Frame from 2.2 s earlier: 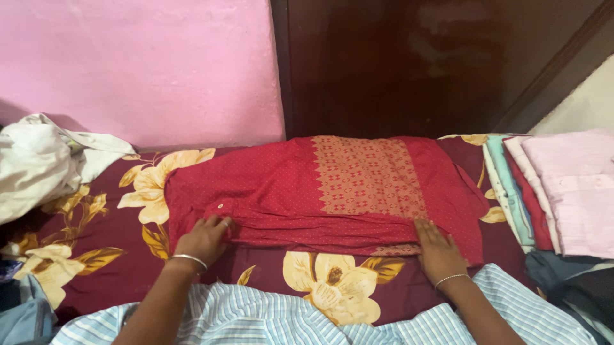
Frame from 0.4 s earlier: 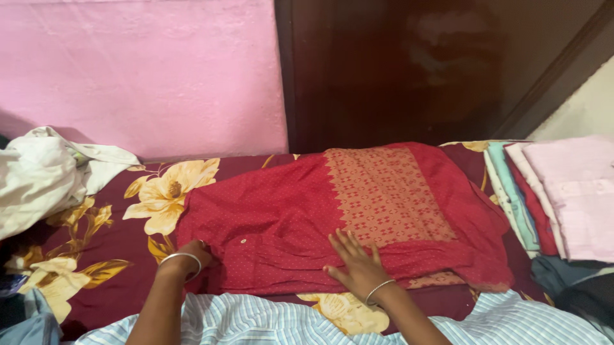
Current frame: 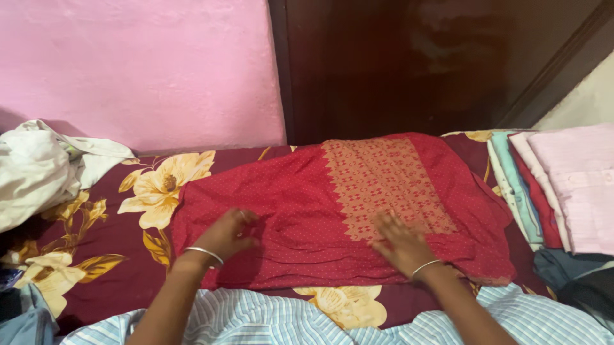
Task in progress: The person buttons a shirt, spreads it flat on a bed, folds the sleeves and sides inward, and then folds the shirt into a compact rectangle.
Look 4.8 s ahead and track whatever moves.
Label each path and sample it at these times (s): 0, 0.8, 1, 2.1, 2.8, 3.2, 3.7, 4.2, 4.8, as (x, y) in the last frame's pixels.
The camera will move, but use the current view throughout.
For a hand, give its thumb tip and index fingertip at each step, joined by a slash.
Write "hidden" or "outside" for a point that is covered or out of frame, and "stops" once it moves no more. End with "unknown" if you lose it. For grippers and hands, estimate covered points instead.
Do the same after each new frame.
red dotted shirt with gold patterned panel: (336, 216) (343, 213) (344, 214) (339, 230) (342, 223) (334, 205) (335, 207) (335, 213) (333, 212)
left hand: (252, 239)/(251, 221) (273, 269)/(274, 264) (262, 271)/(269, 266) (335, 254)/(311, 196) (307, 196)/(297, 187) (285, 187)/(259, 149) (286, 190)/(264, 164) (284, 192)/(261, 164) (280, 192)/(255, 165)
right hand: (369, 248)/(372, 217) (462, 276)/(454, 251) (475, 264)/(455, 242) (432, 214)/(445, 192) (440, 212)/(442, 188) (417, 175)/(419, 139) (419, 174)/(442, 136) (413, 156)/(440, 150) (426, 153)/(435, 146)

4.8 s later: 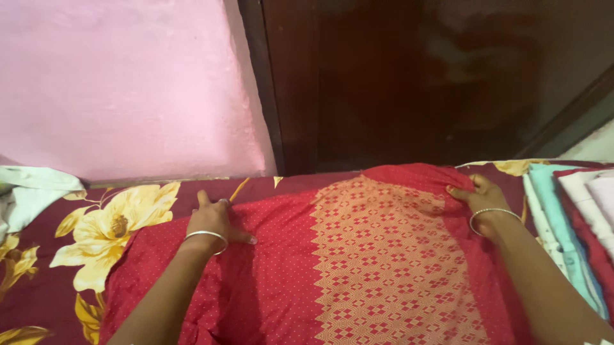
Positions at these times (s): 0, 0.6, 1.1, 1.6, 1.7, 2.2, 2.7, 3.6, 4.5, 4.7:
red dotted shirt with gold patterned panel: (321, 270) (324, 308) (328, 315) (331, 319) (330, 321) (327, 327) (322, 325) (323, 330) (327, 330) (325, 321)
left hand: (250, 244)/(221, 205) (161, 272)/(170, 270) (160, 304)/(167, 295) (143, 279)/(135, 257) (162, 285)/(160, 269) (158, 294)/(148, 279) (174, 302)/(168, 290) (137, 290)/(141, 291) (208, 315)/(202, 313) (280, 281)/(271, 271)
right hand: (449, 190)/(460, 179) (514, 246)/(529, 229) (516, 287)/(496, 273) (508, 301)/(497, 280) (510, 303)/(497, 282) (469, 314)/(456, 279) (475, 315)/(454, 279) (459, 313)/(452, 277) (269, 316)/(273, 290) (383, 243)/(379, 232)

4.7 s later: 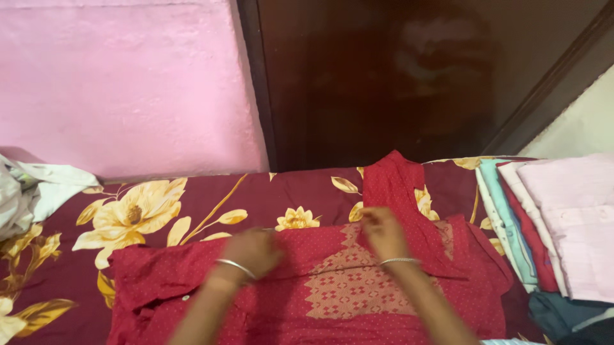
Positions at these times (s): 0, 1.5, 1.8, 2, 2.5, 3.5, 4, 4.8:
red dotted shirt with gold patterned panel: (317, 283) (314, 291) (315, 294) (312, 294) (311, 299) (310, 296) (313, 293) (315, 295)
left hand: (279, 251)/(271, 246) (353, 254)/(310, 226) (276, 207)/(280, 205) (218, 237)/(232, 225) (239, 256)/(250, 243) (187, 269)/(180, 263) (212, 265)/(192, 263) (192, 281)/(112, 304)
right hand: (360, 219)/(358, 212) (367, 290)/(352, 267) (372, 294)/(352, 275) (364, 294)/(351, 276) (376, 259)/(382, 245) (369, 249)/(375, 222) (299, 271)/(318, 230) (301, 277)/(317, 230)

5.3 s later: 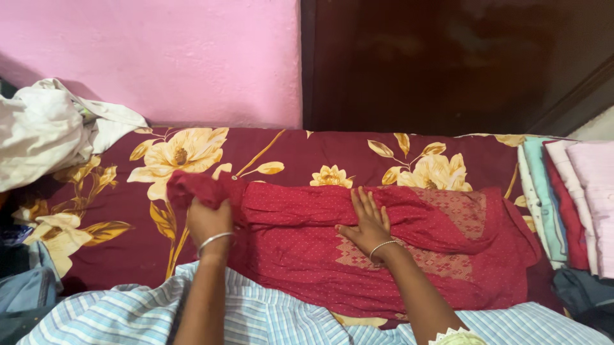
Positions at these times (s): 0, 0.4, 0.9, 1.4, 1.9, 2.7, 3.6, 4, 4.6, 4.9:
red dotted shirt with gold patterned panel: (365, 249) (392, 245) (401, 252) (410, 252) stops
left hand: (227, 199)/(209, 197) (330, 198)/(311, 175) (379, 254)/(368, 224) (372, 312)/(388, 290) (331, 202)/(320, 180) (374, 199)/(373, 192) (345, 186)/(338, 188) (361, 202)/(350, 182) (406, 298)/(370, 289) (416, 289)/(404, 281)
right hand: (336, 228)/(354, 189) (344, 227)/(357, 191) (415, 234)/(399, 226) (419, 226)/(399, 225) (401, 247)/(397, 233) (429, 246)/(421, 229) (429, 209)/(432, 197) (417, 221)/(430, 199) (410, 238)/(407, 234) (412, 237)/(410, 249)

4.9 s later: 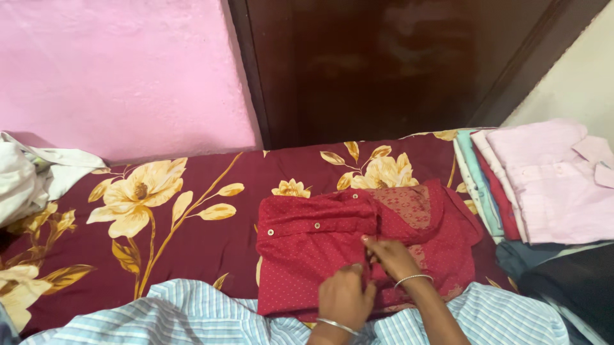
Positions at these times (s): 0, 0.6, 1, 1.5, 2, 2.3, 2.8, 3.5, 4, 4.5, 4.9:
red dotted shirt with gold patterned panel: (365, 249) (371, 251) (369, 246) (368, 240) (370, 239) (371, 239) (372, 238) (372, 239) (371, 237) (367, 242) (367, 244)
left hand: (373, 284)/(361, 279) (352, 264)/(339, 261) (359, 283)/(358, 246) (360, 280)/(359, 245) (357, 278)/(358, 246) (358, 282)/(357, 250) (358, 283)/(358, 251) (356, 282)/(355, 254) (358, 287)/(352, 266) (355, 281)/(354, 249) (353, 281)/(351, 243)
right hand: (369, 238)/(370, 250) (376, 241)/(389, 256) (362, 199)/(357, 193) (349, 214)/(356, 216) (368, 185)/(371, 182) (362, 182)/(363, 177) (306, 194)/(309, 194) (275, 182)/(281, 185) (317, 197)/(316, 197) (366, 240)/(354, 217) (378, 242)/(374, 233)

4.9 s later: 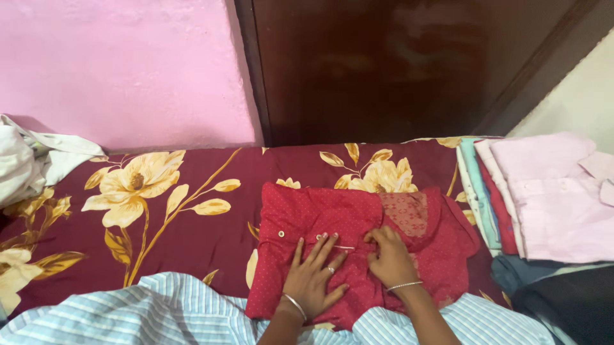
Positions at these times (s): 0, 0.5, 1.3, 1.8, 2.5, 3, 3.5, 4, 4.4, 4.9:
red dotted shirt with gold patterned panel: (363, 251) (368, 258) (325, 234) stops
left hand: (346, 288)/(345, 249) (295, 240)/(270, 207) (218, 211)/(216, 211) (239, 224)/(218, 218) (316, 281)/(316, 231) (312, 282)/(312, 239) (319, 279)/(309, 239) (314, 281)/(309, 237) (315, 288)/(309, 237) (231, 238)/(205, 217)
right hand: (374, 249)/(370, 239) (387, 252)/(384, 250) (360, 254)/(358, 250) (318, 274)/(341, 275) (348, 258)/(347, 246) (333, 267)/(336, 253) (345, 270)/(343, 252) (352, 265)/(351, 248) (351, 253)/(355, 237) (335, 265)/(332, 254)

